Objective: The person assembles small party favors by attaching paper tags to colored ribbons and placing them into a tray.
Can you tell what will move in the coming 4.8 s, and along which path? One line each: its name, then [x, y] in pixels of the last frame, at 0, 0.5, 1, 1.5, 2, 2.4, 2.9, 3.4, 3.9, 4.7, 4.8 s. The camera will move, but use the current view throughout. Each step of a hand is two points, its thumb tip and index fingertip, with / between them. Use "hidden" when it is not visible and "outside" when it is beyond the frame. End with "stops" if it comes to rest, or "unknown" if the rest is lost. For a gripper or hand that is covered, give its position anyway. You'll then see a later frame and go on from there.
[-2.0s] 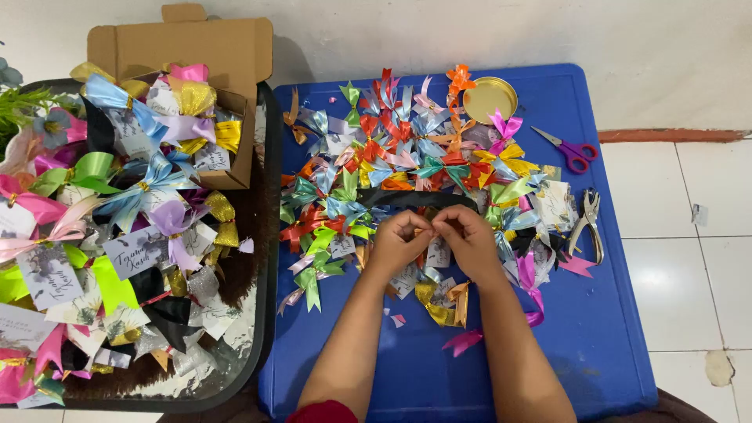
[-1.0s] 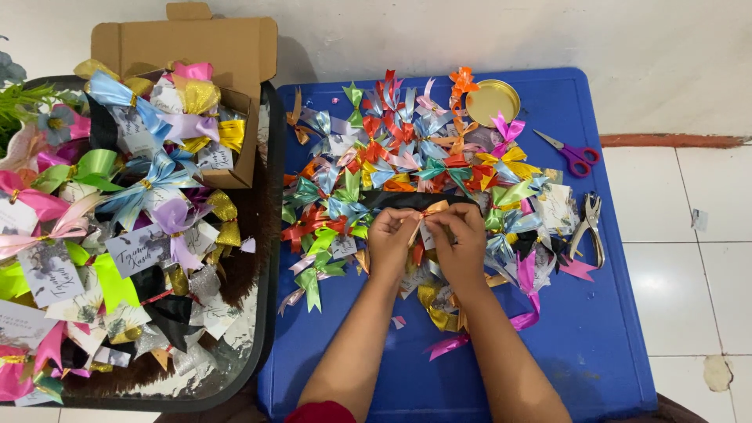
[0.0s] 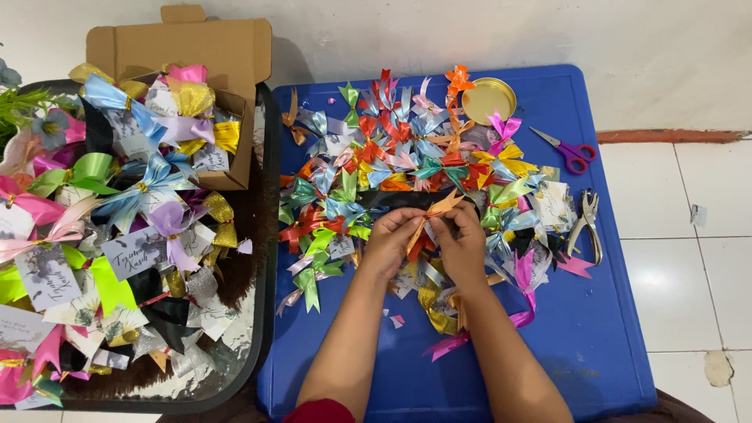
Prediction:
right hand: [436, 217]/[436, 225] [434, 226]/[430, 228] [434, 225]/[438, 220] [435, 226]/[446, 212] [426, 235]/[426, 229] [425, 227]/[424, 228] [423, 226]/[422, 229] [427, 229]/[427, 219] [421, 228]/[427, 213] [427, 223]/[434, 204] [427, 225]/[433, 204]

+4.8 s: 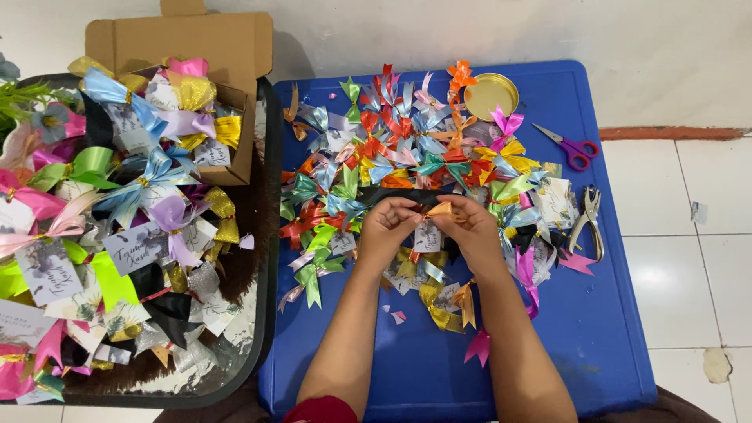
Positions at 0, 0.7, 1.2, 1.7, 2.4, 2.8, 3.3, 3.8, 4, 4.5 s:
peach-orange ribbon bow with paper tag: [431, 216] [425, 209] [430, 204] [429, 206] [430, 203] [428, 199] [431, 198] [433, 196] [435, 198] [439, 203]
right hand: [433, 221]/[439, 199] [433, 222]/[447, 188] [446, 210]/[461, 185] [448, 213]/[465, 183] [444, 212]/[460, 184] [433, 215]/[433, 210] [433, 215]/[432, 201] [433, 215]/[433, 202] [430, 214]/[430, 204] [432, 212]/[432, 213]

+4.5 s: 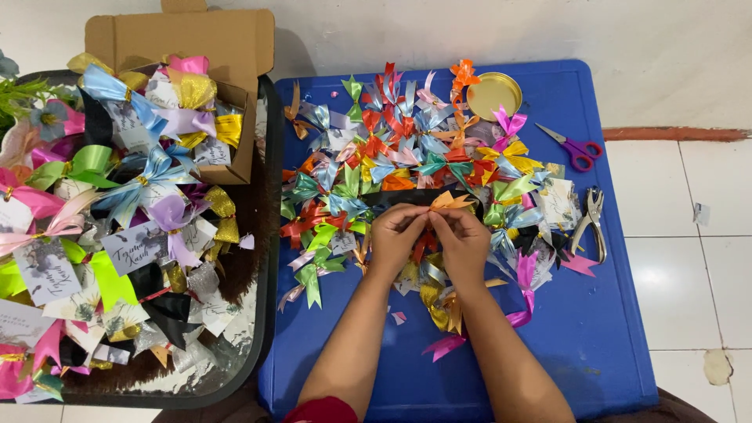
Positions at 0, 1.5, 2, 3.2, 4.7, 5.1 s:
peach-orange ribbon bow with paper tag: [441, 204] [443, 210] [442, 216] [411, 213] [49, 207] [49, 207]
left hand: [426, 218]/[427, 210] [430, 221]/[431, 213] [433, 225]/[434, 219] [375, 190]/[402, 188] [427, 223]/[418, 199] [421, 223]/[421, 214]
right hand: [434, 214]/[433, 215] [434, 216]/[439, 211] [437, 223]/[445, 215] [446, 223]/[448, 217] [452, 204]/[451, 197] [430, 207]/[435, 194]

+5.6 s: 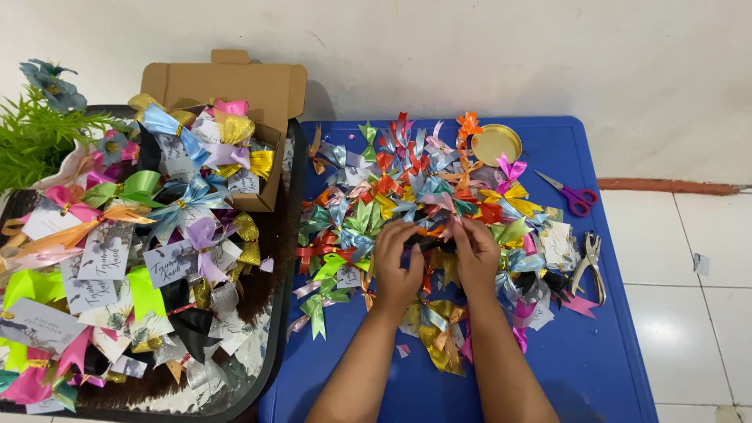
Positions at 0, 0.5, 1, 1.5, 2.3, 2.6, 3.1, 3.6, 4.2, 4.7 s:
small light pink ribbon bow: [444, 209] [410, 224] [417, 227] [420, 229] [427, 229] [426, 230] [427, 232] [425, 233] [424, 235] [418, 231]
right hand: [457, 223]/[450, 221] [416, 245]/[418, 234] [424, 240]/[423, 234] [422, 241]/[422, 236] [427, 241]/[428, 245] [428, 239]/[425, 242] [423, 242]/[425, 246] stops

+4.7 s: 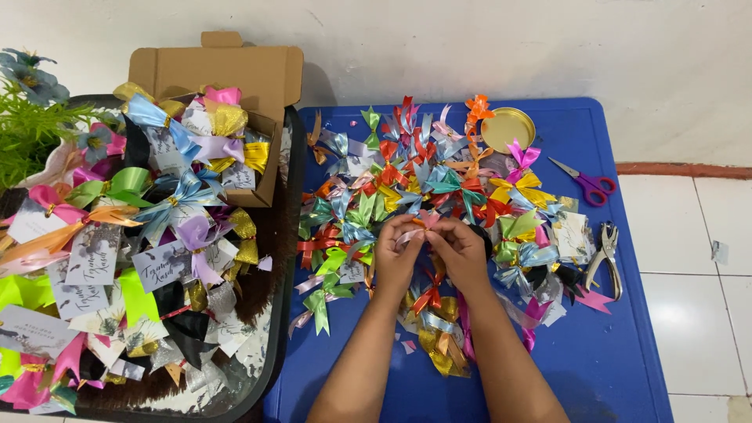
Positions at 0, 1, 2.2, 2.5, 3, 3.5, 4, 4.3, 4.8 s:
small light pink ribbon bow: [423, 227] [427, 225] [432, 230] [433, 231] [433, 231] [437, 232] [435, 237] [432, 238] [434, 231]
left hand: [422, 233]/[412, 216] [421, 236]/[418, 224] [421, 233]/[423, 229] [421, 236]/[424, 234] [419, 235]/[424, 237] [420, 234]/[426, 238] [419, 233]/[427, 238] [418, 234]/[424, 240] [425, 236]/[431, 240]

